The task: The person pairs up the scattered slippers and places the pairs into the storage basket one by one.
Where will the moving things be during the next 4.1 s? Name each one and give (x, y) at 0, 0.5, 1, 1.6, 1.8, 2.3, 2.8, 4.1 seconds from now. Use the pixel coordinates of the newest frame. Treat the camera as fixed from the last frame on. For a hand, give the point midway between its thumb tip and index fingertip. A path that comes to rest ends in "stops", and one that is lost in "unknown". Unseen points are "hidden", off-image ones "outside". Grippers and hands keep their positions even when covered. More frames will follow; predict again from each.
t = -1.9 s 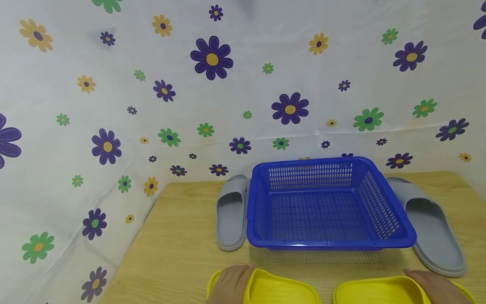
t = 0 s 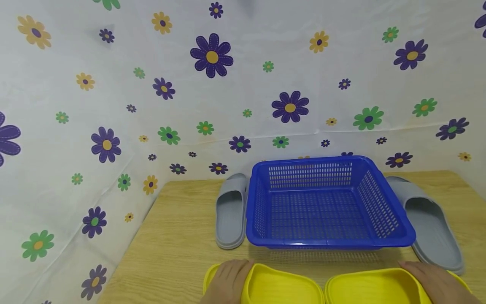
yellow slipper: (262, 286) (262, 282) (262, 279) (260, 273) (262, 273) (266, 268) (268, 266) (277, 266)
yellow slipper: (399, 289) (402, 285) (404, 280) (406, 273) (409, 270) (403, 266) (399, 263) (387, 257)
left hand: (246, 273) (246, 268) (246, 266) (246, 262) (249, 262) (255, 260) (258, 259) (268, 259)
right hand: (381, 278) (385, 275) (388, 269) (390, 264) (394, 261) (389, 255) (384, 251) (366, 250)

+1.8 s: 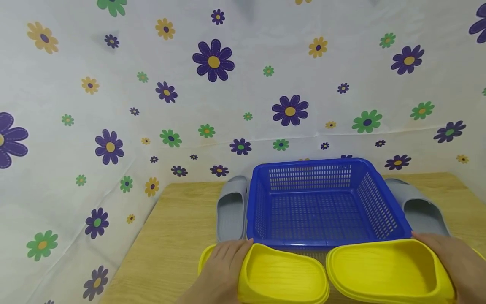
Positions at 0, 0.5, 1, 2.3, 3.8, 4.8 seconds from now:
yellow slipper: (263, 273) (266, 268) (269, 267) (277, 267) (282, 263) (282, 266)
yellow slipper: (407, 270) (401, 266) (398, 263) (385, 257) (363, 251) (353, 252)
left hand: (250, 262) (255, 260) (259, 260) (268, 259) (276, 257) (281, 256)
right hand: (393, 261) (388, 255) (383, 251) (365, 250) (349, 246) (340, 247)

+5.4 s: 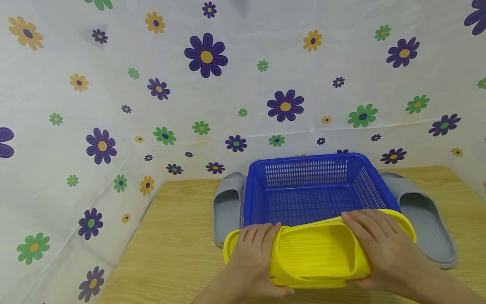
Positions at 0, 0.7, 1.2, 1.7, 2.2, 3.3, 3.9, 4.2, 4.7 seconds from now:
yellow slipper: (278, 260) (276, 262) (276, 260) (277, 262) (280, 261) (285, 259) (291, 254) (295, 249) (297, 243)
yellow slipper: (343, 247) (341, 253) (344, 253) (348, 254) (349, 253) (339, 252) (334, 250) (337, 246) (338, 241)
left hand: (277, 251) (275, 254) (266, 256) (259, 259) (264, 257) (272, 256) (279, 252) (283, 248) (285, 243)
right hand: (329, 244) (341, 246) (347, 244) (351, 247) (351, 246) (338, 243) (331, 243) (330, 240) (330, 234)

